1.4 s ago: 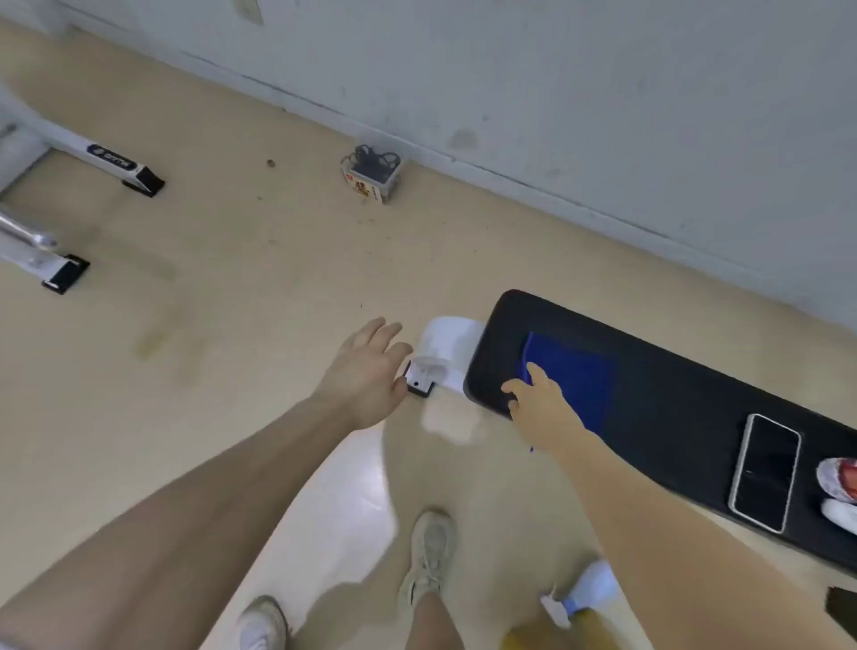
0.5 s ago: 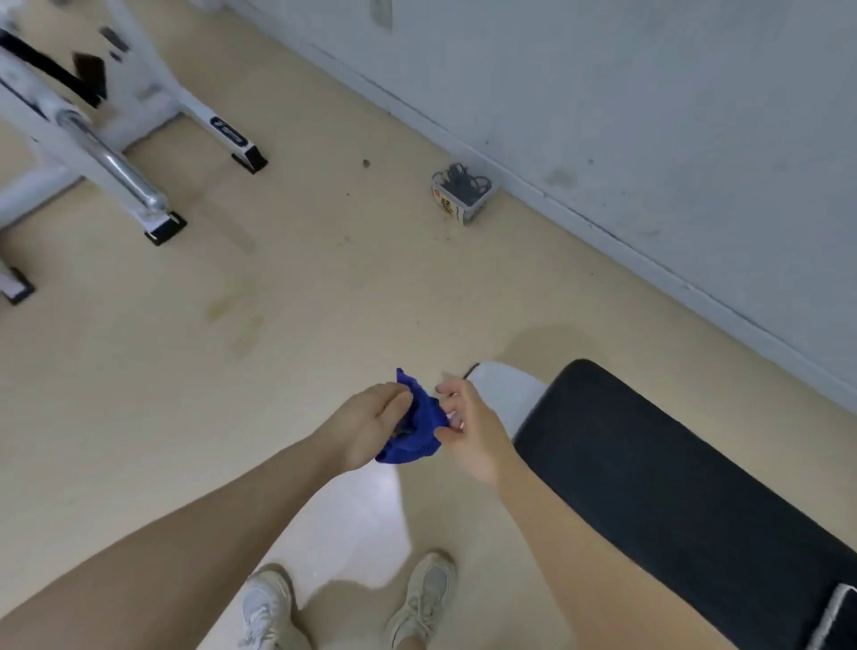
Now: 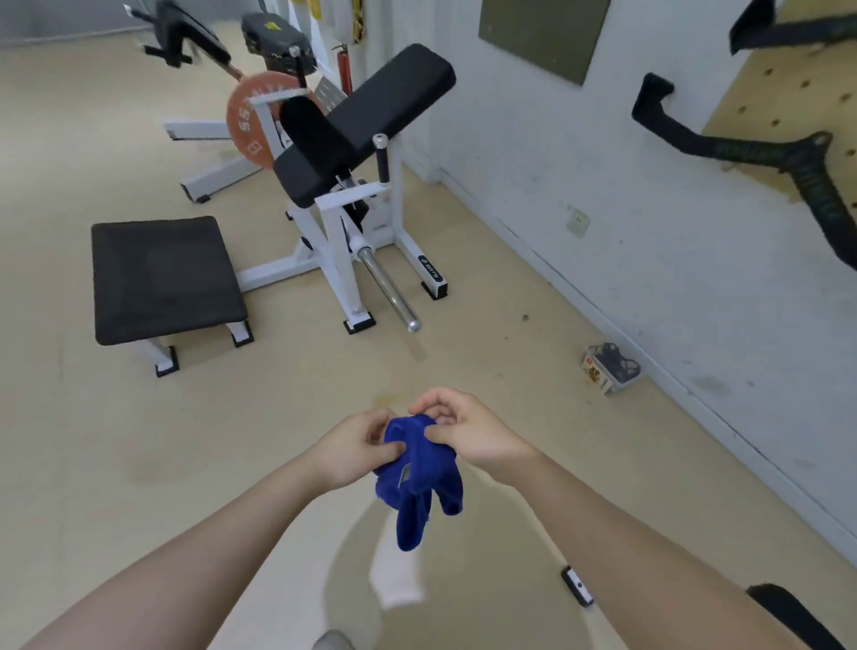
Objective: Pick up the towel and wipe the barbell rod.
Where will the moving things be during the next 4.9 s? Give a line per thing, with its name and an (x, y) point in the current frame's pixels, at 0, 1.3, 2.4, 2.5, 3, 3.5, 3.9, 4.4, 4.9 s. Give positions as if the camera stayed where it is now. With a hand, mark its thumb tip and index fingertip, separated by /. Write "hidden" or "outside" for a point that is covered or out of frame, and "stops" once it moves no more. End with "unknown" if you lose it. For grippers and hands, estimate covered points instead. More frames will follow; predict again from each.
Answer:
blue towel: (418, 472) (359, 238) (401, 286) (403, 291) (394, 303) (393, 305) (398, 312) (389, 296) (376, 276)
left hand: (397, 449)/(397, 448) (345, 242)/(345, 246) (385, 288)/(374, 286) (389, 284)/(375, 281) (393, 291)/(381, 285) (394, 290)/(379, 284) (386, 287)/(376, 282) (378, 265)/(363, 255) (371, 258)/(369, 251)
right hand: (432, 430)/(411, 414) (375, 239)/(370, 239) (392, 290)/(406, 294) (404, 293)/(415, 296) (385, 309)/(404, 297) (387, 311)/(406, 300) (396, 314)/(409, 308) (385, 298)/(401, 289) (371, 278)/(387, 270)

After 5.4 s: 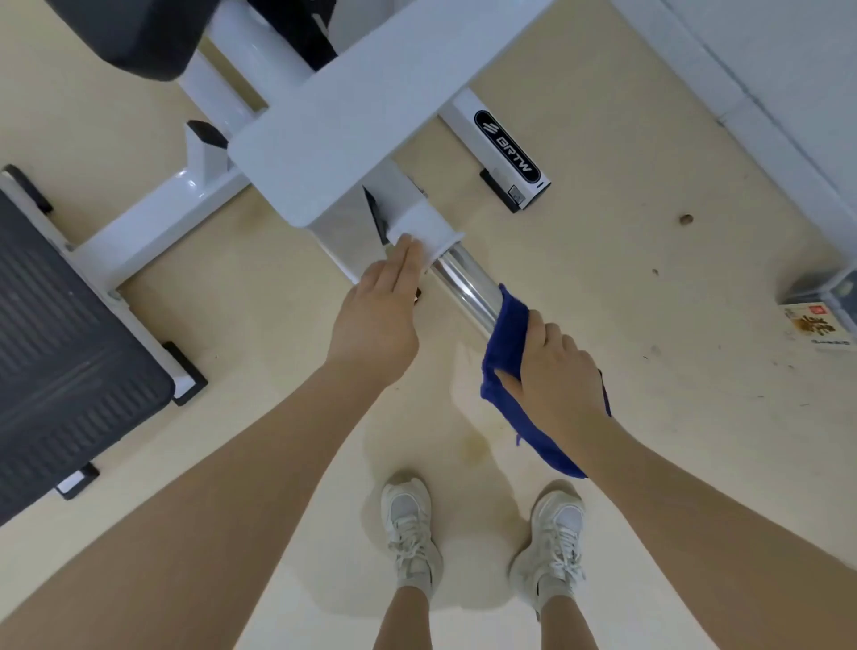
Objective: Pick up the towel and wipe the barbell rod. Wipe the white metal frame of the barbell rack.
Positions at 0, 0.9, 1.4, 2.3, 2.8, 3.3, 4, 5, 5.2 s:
blue towel: (512, 365) (485, 336) (449, 272) (430, 296) (370, 324) (136, 269) (321, 103) (325, 131) (324, 130)
left hand: (385, 314)/(407, 235) (384, 320)/(414, 247) (370, 311)/(387, 237) (349, 211)/(251, 108) (339, 211)/(271, 117) outside (133, 58)/outside (117, 59)/outside (123, 65)/outside
right hand: (498, 369)/(538, 320) (463, 323)/(506, 285) (421, 218)/(425, 177) (428, 263)/(424, 213) (384, 308)/(382, 314) (145, 185)/(203, 230) (300, 104)/(344, 85) (290, 153)/(333, 102) (264, 119)/(305, 78)

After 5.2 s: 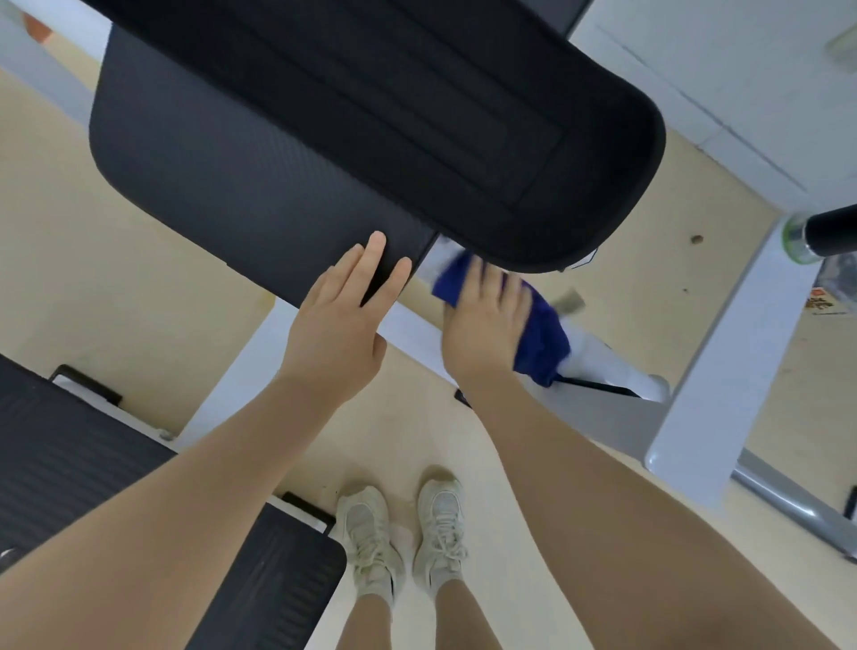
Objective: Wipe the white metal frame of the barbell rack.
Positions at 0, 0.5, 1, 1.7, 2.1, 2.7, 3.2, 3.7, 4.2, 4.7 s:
blue towel: (520, 322) (505, 316) (526, 306) (546, 322) (525, 310) (508, 313) (510, 312) (505, 309) (520, 320) (514, 318)
left hand: (356, 329)/(393, 265) (352, 351)/(382, 287) (391, 295)/(410, 243) (394, 285)/(413, 245) (393, 287)/(410, 243) (385, 301)/(402, 248) (386, 297)/(403, 245) (387, 295)/(404, 245) (429, 353)/(455, 325) (483, 312)/(476, 293)
right hand: (451, 318)/(483, 276) (447, 320)/(462, 261) (477, 233)/(486, 243) (485, 281)/(490, 290) (461, 295)/(479, 269) (483, 343)/(459, 305) (466, 301)/(470, 307) (441, 287)/(457, 249) (474, 322)/(479, 281) (491, 336)/(516, 298)

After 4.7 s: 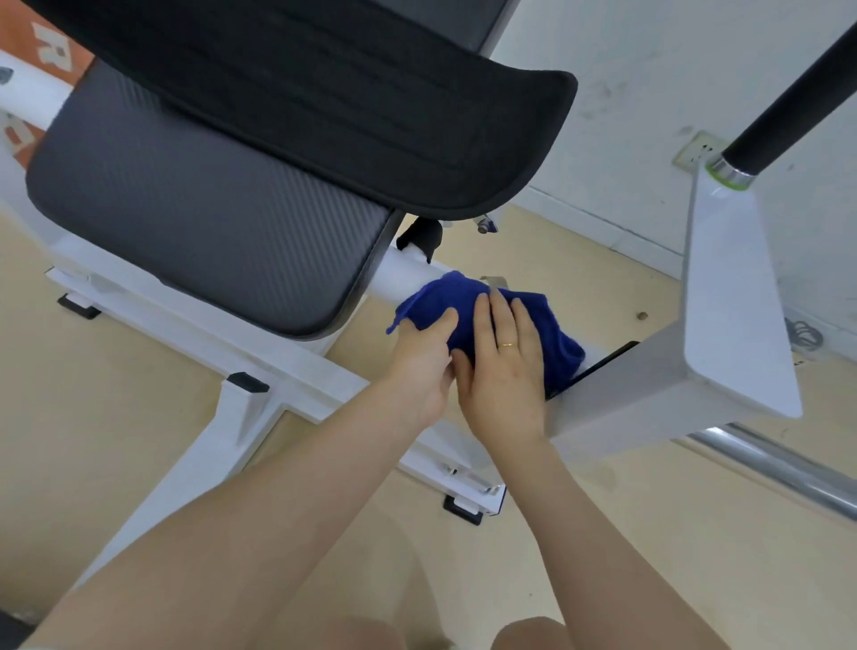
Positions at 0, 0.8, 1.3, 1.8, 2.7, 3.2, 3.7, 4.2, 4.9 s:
blue towel: (489, 322) (465, 301) (357, 207) outside outside outside (57, 83) (28, 75) (99, 111)
left hand: (453, 313)/(443, 306) (370, 309)/(408, 299) (35, 177)/(107, 221) unknown
right hand: (467, 345)/(486, 307) (433, 329)/(433, 285) (371, 136)/(369, 155) outside outside outside outside/(4, 64) outside (39, 145)/(97, 107)

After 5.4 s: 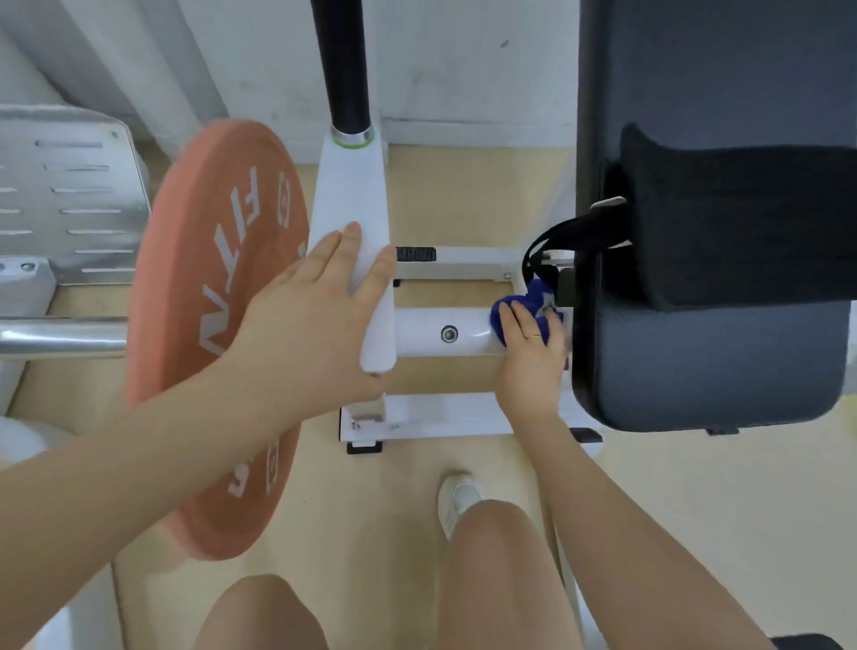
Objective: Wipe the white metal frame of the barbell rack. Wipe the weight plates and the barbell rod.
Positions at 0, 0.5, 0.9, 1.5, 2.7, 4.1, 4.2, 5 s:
blue towel: (525, 314) (513, 313) (530, 322) (444, 330) (418, 327) outside outside (69, 314)
left hand: (400, 364)/(398, 226) (399, 381)/(409, 246) (390, 375)/(399, 250) (393, 375)/(396, 248) (304, 401)/(319, 346) outside outside outside
right hand: (524, 358)/(508, 307) (512, 345)/(504, 296) (511, 360)/(512, 300) (443, 375)/(417, 332) (431, 365)/(387, 329) outside outside (53, 349)/(73, 321)

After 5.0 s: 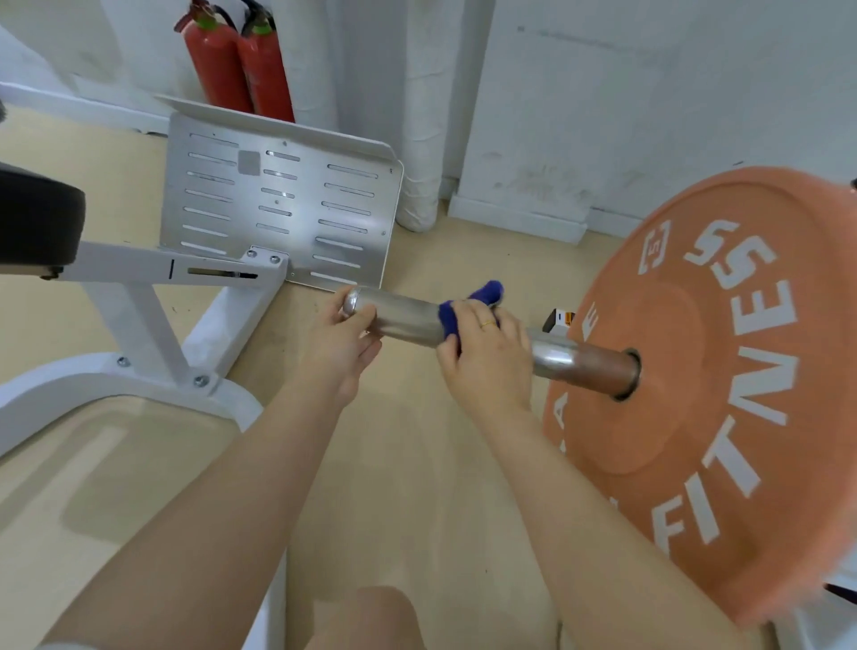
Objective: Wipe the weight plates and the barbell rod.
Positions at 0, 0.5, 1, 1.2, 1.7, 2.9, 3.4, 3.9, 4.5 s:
blue towel: (469, 308) (499, 311) (493, 315) (542, 333) (439, 302) (421, 328) (366, 356) (532, 393) (578, 362)
left hand: (372, 309)/(361, 287) (420, 323)/(423, 327) (417, 323)/(393, 337) (389, 325)/(317, 291) (361, 313)/(364, 282) (360, 313)/(359, 285) (357, 313)/(359, 287) (372, 316)/(371, 279) (388, 331)/(401, 311)
right hand: (453, 338)/(456, 316) (483, 339)/(487, 320) (477, 349)/(473, 311) (516, 367)/(526, 325) (403, 291)/(414, 295) (414, 345)/(399, 320) (393, 342)/(371, 332) (593, 363)/(568, 345) (522, 332)/(523, 337)

